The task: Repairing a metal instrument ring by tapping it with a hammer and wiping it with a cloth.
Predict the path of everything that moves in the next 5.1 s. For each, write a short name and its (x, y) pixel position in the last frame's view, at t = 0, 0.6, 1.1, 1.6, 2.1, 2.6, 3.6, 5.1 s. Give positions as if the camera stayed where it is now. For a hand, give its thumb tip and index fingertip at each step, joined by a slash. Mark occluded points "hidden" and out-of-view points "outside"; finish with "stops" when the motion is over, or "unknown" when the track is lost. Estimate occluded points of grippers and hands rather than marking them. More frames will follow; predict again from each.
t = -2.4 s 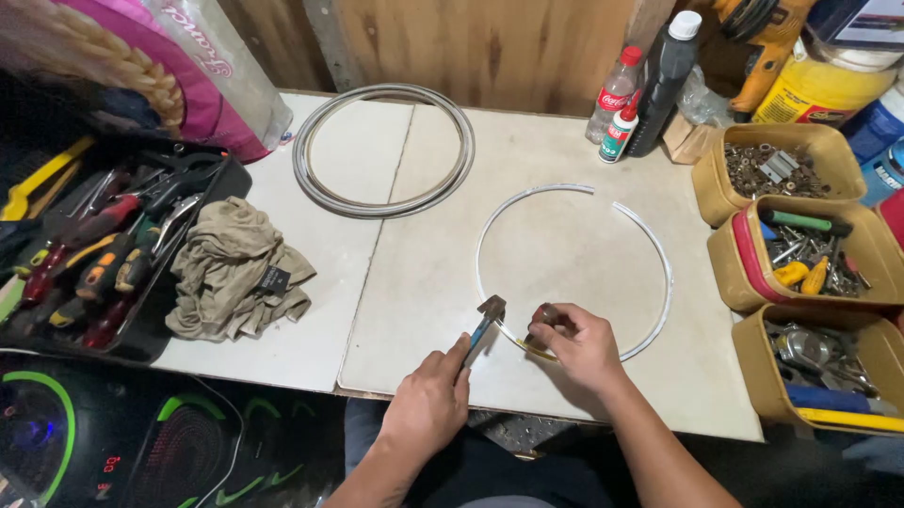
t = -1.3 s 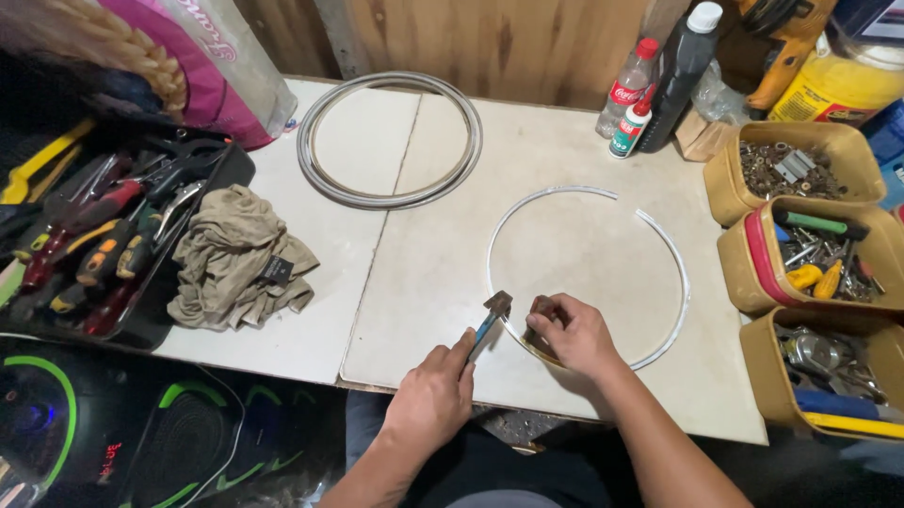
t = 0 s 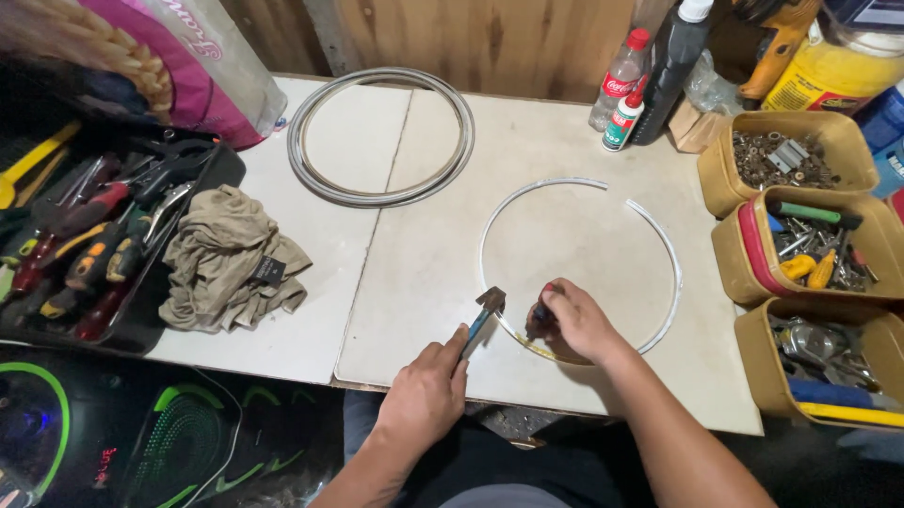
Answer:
claw hammer with blue handle: (477, 326) (477, 326) (477, 325) (476, 327) (478, 327) (478, 327) (459, 328) (385, 313)
thin split metal ring: (581, 271) (578, 270) (579, 271) (585, 277) (591, 283) (591, 286) (554, 259) (550, 256)
screwdriver with dark red handle: (544, 309) (551, 315) (549, 320) (550, 315) (539, 314) (548, 332) (519, 301) (546, 336)
left hand: (465, 367)/(464, 325) (466, 368)/(463, 327) (465, 369)/(464, 327) (466, 369)/(464, 327) (466, 369)/(464, 328) (465, 369)/(464, 327) (448, 371)/(447, 329) (382, 347)/(376, 314)
right hand: (547, 292)/(542, 307) (541, 327)/(543, 316) (538, 334)/(541, 321) (536, 325)/(544, 325) (528, 328)/(536, 327) (532, 342)/(541, 340) (507, 306)/(511, 313) (526, 341)/(529, 345)

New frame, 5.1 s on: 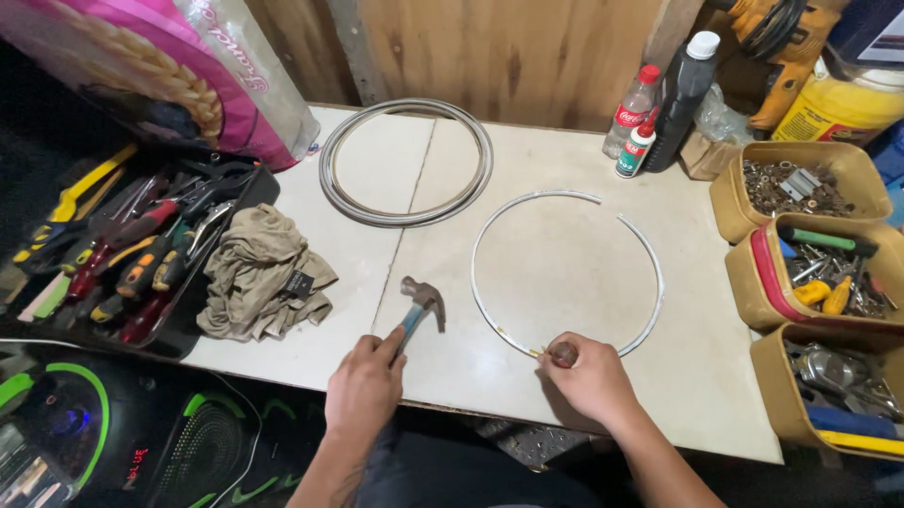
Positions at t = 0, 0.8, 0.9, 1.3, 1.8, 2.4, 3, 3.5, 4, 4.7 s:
claw hammer with blue handle: (407, 327) (395, 331) (395, 331) (395, 331) (392, 339) (333, 422) (533, 388) (594, 380) stops
thin split metal ring: (566, 277) (567, 275) (568, 278) (569, 276) (548, 270) (339, 351) (584, 119) (686, 198) (726, 154) (792, 188)
screwdriver with dark red handle: (562, 354) (651, 336) (669, 335) (659, 313) (654, 319) (481, 392) (663, 318) (786, 366) (789, 337) (849, 370)
beige cloth with red print: (263, 275) (263, 275) (263, 275) (263, 275) (263, 275) (263, 275) (263, 275) (256, 273) (367, 183) (499, 315)
right hand: (543, 358)/(545, 362) (630, 332)/(629, 342) (646, 332)/(655, 347) (651, 321)/(650, 338) (628, 307)/(626, 314) (464, 383)/(458, 362) (628, 279)/(639, 271) (744, 308)/(757, 314) (748, 291)/(761, 291) (816, 318)/(835, 315)

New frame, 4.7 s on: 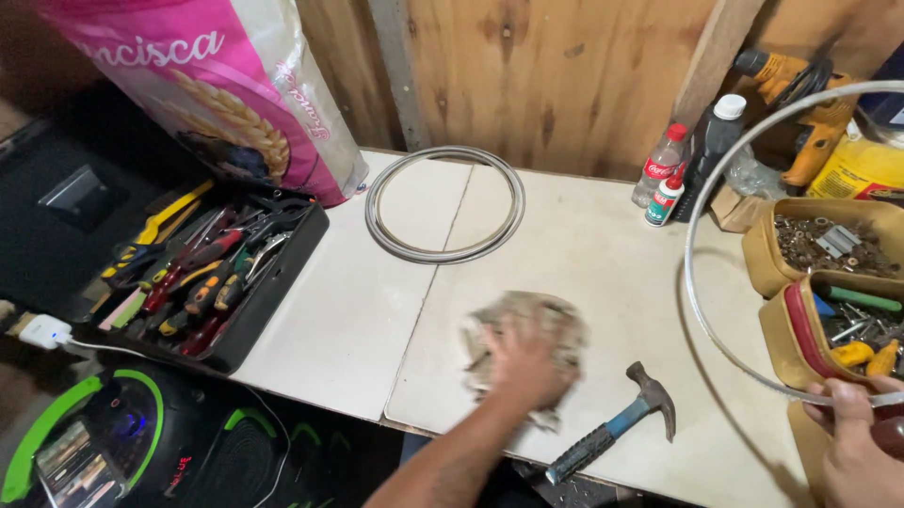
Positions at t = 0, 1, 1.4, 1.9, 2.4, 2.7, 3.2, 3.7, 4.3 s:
claw hammer with blue handle: (620, 423) (620, 423) (620, 423) (620, 423) (614, 426) (516, 403) (406, 363) stops
thin split metal ring: (819, 244) (666, 236) (700, 242) (756, 272) (647, 259) (679, 277) (594, 323) (589, 323) (595, 315)
screwdriver with dark red handle: (890, 435) (771, 379) (806, 397) (875, 436) (763, 375) (796, 394) (728, 382) (615, 374) (638, 357)
beige cloth with red print: (524, 353) (296, 284) (162, 244) (328, 275) (327, 297) stops
right hand: (851, 377)/(873, 376) (719, 339)/(729, 340) (749, 355)/(757, 353) (810, 389)/(812, 381) (717, 358)/(723, 341) (745, 374)/(751, 356) (692, 374)/(713, 369) (602, 390)/(606, 358) (622, 373)/(632, 349)

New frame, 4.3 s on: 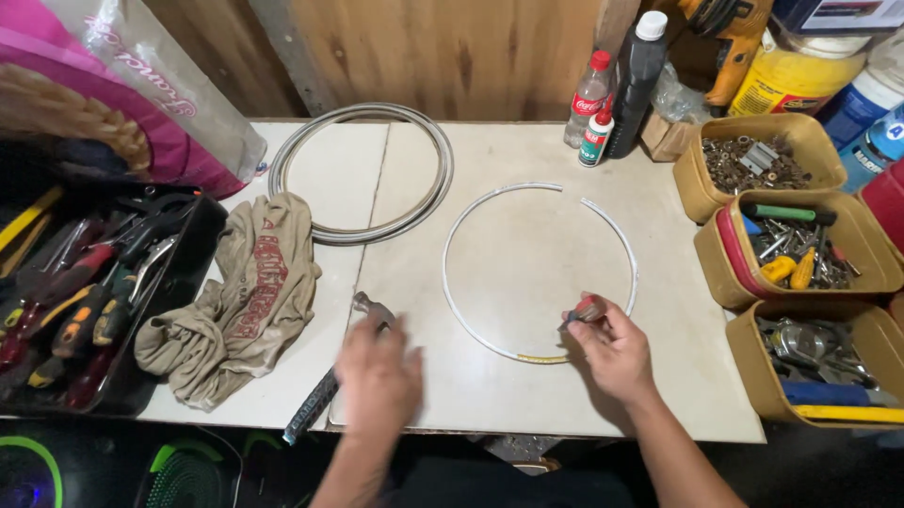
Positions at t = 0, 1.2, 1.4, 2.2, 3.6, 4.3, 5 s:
claw hammer with blue handle: (339, 364) (496, 378) (509, 374) (528, 377) (411, 356) stops
screwdriver with dark red handle: (586, 309) (600, 322) (601, 321) (604, 322) (528, 332) stops
left hand: (417, 348)/(403, 319) (481, 403)/(483, 368) (490, 402)/(494, 364) (501, 403)/(509, 366) (412, 375)/(413, 356) stops
right hand: (572, 328)/(580, 301) (586, 331)/(590, 322) (589, 330)/(592, 320) (590, 329)/(592, 321) (523, 350)/(521, 331) stops

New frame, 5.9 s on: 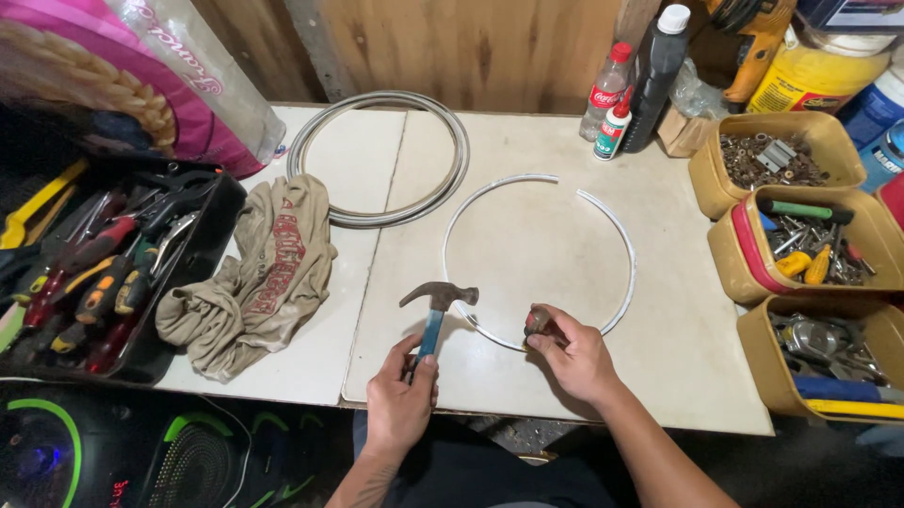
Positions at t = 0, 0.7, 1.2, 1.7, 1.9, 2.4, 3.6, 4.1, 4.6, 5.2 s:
claw hammer with blue handle: (431, 336) (462, 360) (464, 355) (498, 320) (508, 327) (497, 334) (508, 318) (505, 328) (497, 325) (508, 334)
left hand: (429, 358)/(428, 335) (449, 395)/(450, 361) (450, 394)/(451, 358) (470, 373)/(484, 329) (468, 381)/(494, 331) (469, 384)/(481, 340) (473, 378)/(494, 328) (471, 394)/(494, 337) (467, 377)/(480, 331) (476, 384)/(491, 340)
right hand: (533, 340)/(530, 318) (535, 340)/(533, 312) (534, 341)/(528, 328) (532, 344)/(526, 337) (526, 349)/(521, 336) (534, 342)/(528, 332) stops

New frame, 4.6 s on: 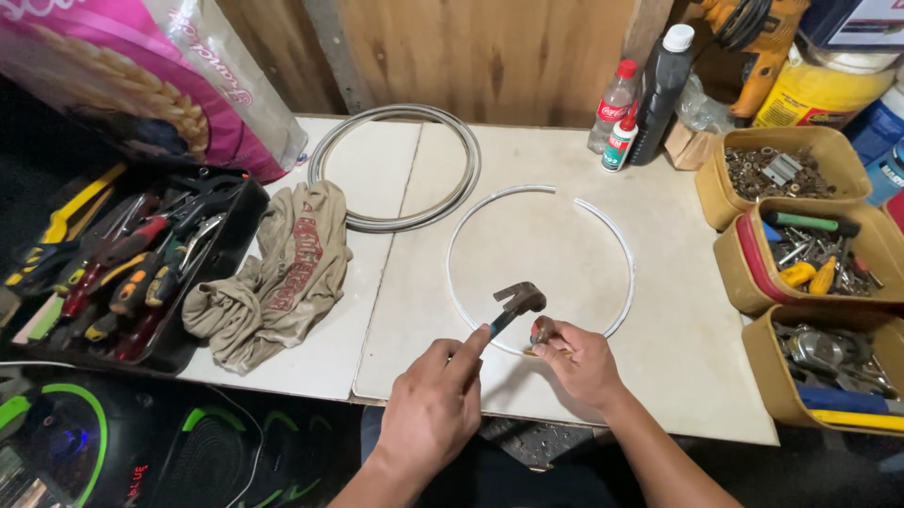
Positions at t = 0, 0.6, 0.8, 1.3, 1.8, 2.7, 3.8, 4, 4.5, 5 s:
claw hammer with blue handle: (500, 322) (511, 330) (511, 330) (511, 319) (513, 333) (503, 345) (505, 340) stops
left hand: (471, 371)/(484, 326) (479, 378)/(494, 335) (478, 377)/(494, 336) (473, 379)/(494, 329) (475, 389)/(495, 339) (467, 395)/(490, 351) (472, 386)/(491, 347) stops

